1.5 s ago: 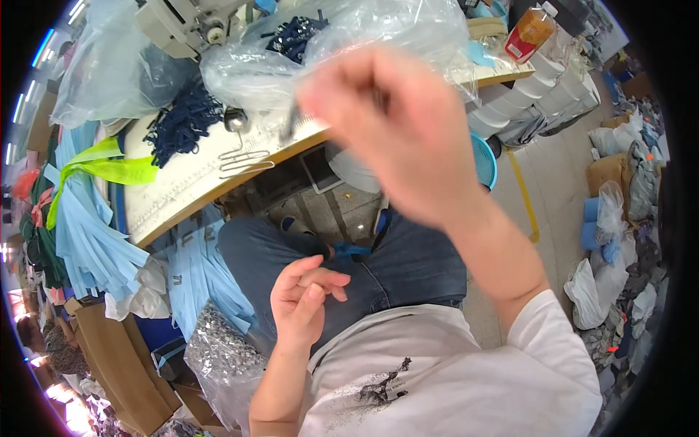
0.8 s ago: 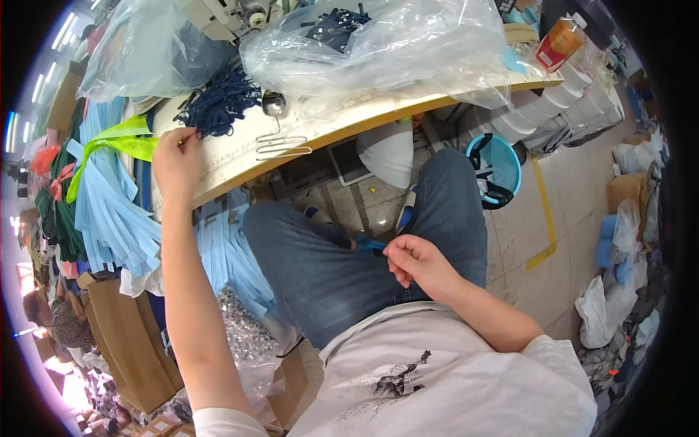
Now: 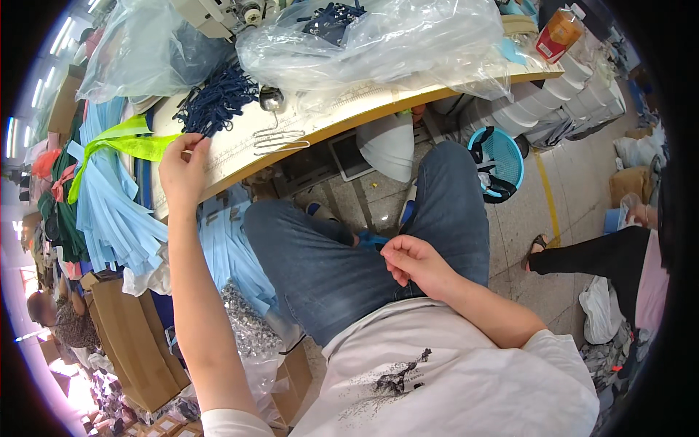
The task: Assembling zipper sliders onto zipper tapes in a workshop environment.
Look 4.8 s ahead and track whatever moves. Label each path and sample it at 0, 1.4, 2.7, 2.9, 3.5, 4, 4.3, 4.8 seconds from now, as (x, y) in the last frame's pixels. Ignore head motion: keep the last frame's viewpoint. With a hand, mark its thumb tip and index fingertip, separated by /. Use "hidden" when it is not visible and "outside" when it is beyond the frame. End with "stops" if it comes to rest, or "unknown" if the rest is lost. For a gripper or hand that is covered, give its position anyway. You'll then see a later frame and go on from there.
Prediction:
navy cord zipper pull: hidden (182, 110) (379, 278) (379, 277) (382, 275) (380, 271) (377, 271) (381, 262)
silver metal zipper slider: hidden hidden (391, 272) (390, 274) (390, 270) (388, 270) (385, 265) (376, 268)
left hand: (208, 140)/(199, 138) (180, 115)/(167, 97) (372, 282)/(362, 268) (371, 280)/(361, 268) (370, 281)/(366, 270) (376, 280)/(362, 261) (378, 279)/(375, 258) (374, 273)/(371, 267)

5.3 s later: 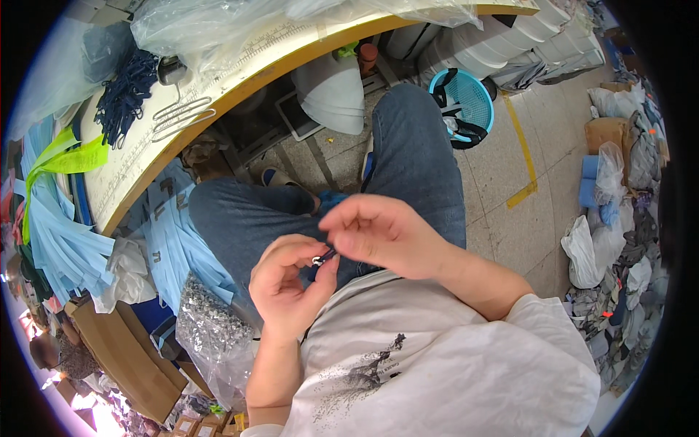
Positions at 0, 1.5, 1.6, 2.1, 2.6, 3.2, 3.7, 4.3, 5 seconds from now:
navy cord zipper pull: (325, 256) (328, 240) (327, 235) (323, 235) (326, 237) (322, 240) (322, 236) (320, 229) hidden
silver metal zipper slider: (317, 261) hidden hidden hidden (311, 241) (314, 248) (313, 251) (303, 255) hidden
left hand: (328, 263)/(318, 248) (324, 250)/(316, 242) (323, 247)/(314, 240) (324, 248)/(317, 238) (322, 250)/(309, 234) (321, 251)/(308, 237) (326, 260)/(305, 243) (321, 259)/(301, 245) (192, 205)/(184, 194)
right hand: (341, 239)/(331, 227) (343, 240)/(335, 221) (341, 237)/(335, 220) (342, 240)/(338, 232) (338, 245)/(337, 232) (342, 220)/(338, 220) (336, 219)/(336, 218) (341, 206)/(340, 206) outside

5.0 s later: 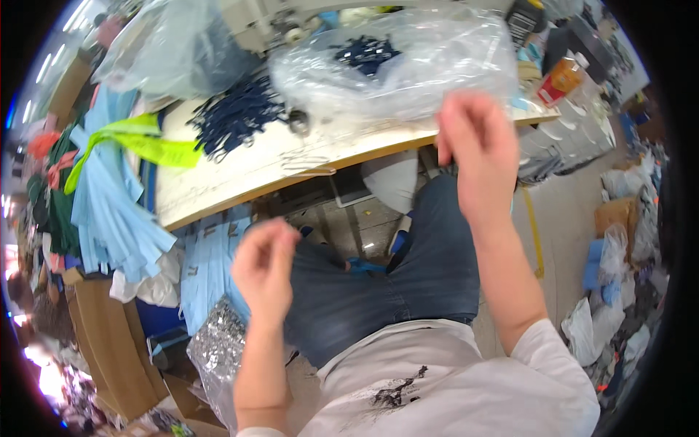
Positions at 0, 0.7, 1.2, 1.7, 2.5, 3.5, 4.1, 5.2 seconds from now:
navy cord zipper pull: hidden (204, 139) (172, 126) (235, 265) hidden hidden hidden hidden
left hand: (283, 235)/(277, 224) (207, 146)/(200, 135) (149, 122)/(145, 114) (216, 239)/(226, 223) (321, 288)/(330, 293) (372, 240)/(370, 245) (390, 205)/(386, 205) (386, 251)/(383, 255)
right hand: (439, 115)/(439, 108) (389, 267)/(389, 265) (383, 278)/(384, 276) (383, 294)/(383, 292) (398, 298)/(396, 298) (482, 242)/(476, 243) (517, 270)/(511, 271) (524, 265)/(522, 272)

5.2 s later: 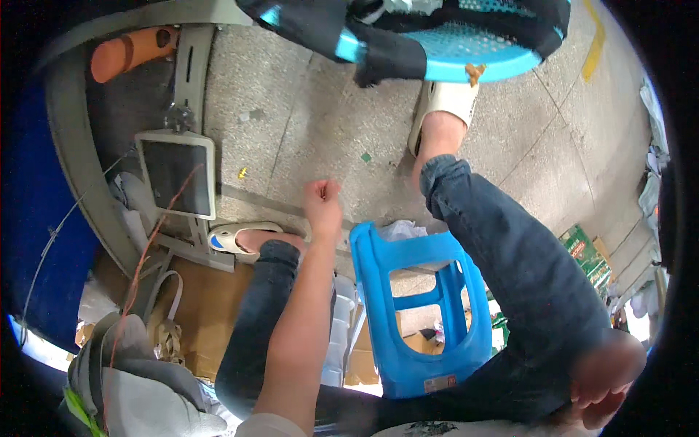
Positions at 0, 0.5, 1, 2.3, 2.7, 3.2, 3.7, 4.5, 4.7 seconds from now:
blue plastic stool: (421, 308) (421, 308) (421, 308) (421, 308) (390, 303) (346, 272) (304, 432) stops
left hand: (330, 178)/(332, 182) (326, 251)/(325, 246) (350, 234)/(355, 240) (407, 393)/(403, 387) (401, 394)/(408, 395) (336, 427)/(342, 420) outside outside outside

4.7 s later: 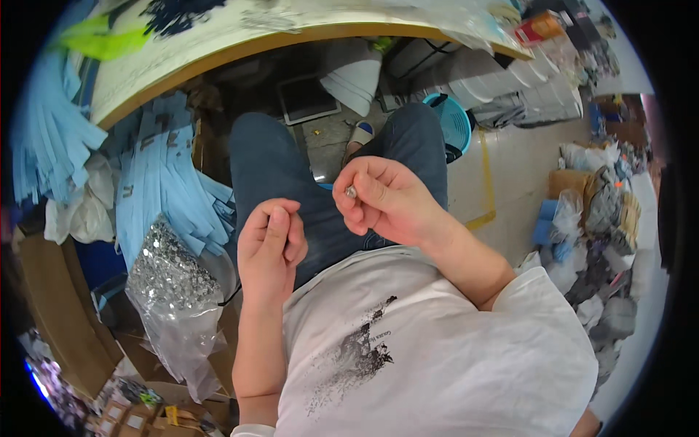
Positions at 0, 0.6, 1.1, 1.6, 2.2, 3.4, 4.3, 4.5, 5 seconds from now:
navy cord zipper pull: hidden (333, 217) (323, 212) (335, 195) (346, 149) (342, 170) (355, 180) stops
silver metal zipper slider: (351, 192) (381, 210) (364, 201) hidden hidden (369, 151) (366, 174) stops
left hand: (276, 209)/(294, 204) (327, 197)/(341, 182) (335, 209)/(336, 193) (343, 192)/(346, 173) (333, 152)/(340, 150) (333, 170)/(334, 172) (344, 179)/(345, 180) (345, 179)/(345, 179) (346, 183)/(348, 175)
right hand: (364, 177)/(342, 189) (388, 198)/(376, 211) (357, 215)/(354, 203) (361, 195)/(361, 184) (371, 148)/(370, 146) (382, 151)/(363, 147) (376, 177)/(360, 167) (376, 179)/(360, 165) (364, 184)/(359, 159)

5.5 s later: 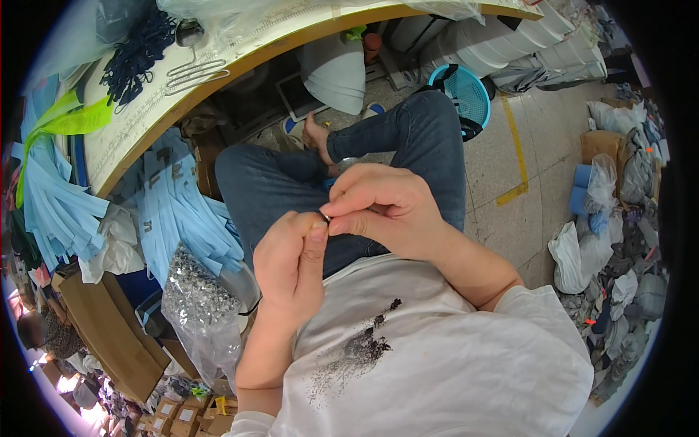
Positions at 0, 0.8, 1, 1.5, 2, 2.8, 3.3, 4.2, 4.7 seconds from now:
navy cord zipper pull: (325, 219) (311, 225) (308, 232) (306, 225) (309, 222) (322, 210) (324, 208) (326, 203) (329, 190)
left hand: (321, 227)/(322, 225) (319, 220)/(311, 211) (325, 227)/(307, 219) (324, 229)/(308, 209) (318, 227)/(307, 209) (324, 223)/(314, 210) (320, 220)/(315, 200) (321, 214)/(315, 195) (308, 229)/(307, 206)
right hand: (336, 231)/(331, 213) (338, 198)/(337, 194) (335, 202)/(335, 190) (339, 204)/(333, 180) (342, 195)/(340, 178) (338, 217)/(335, 186) (340, 209)/(331, 195) (338, 214)/(331, 198) (347, 177)/(342, 176)

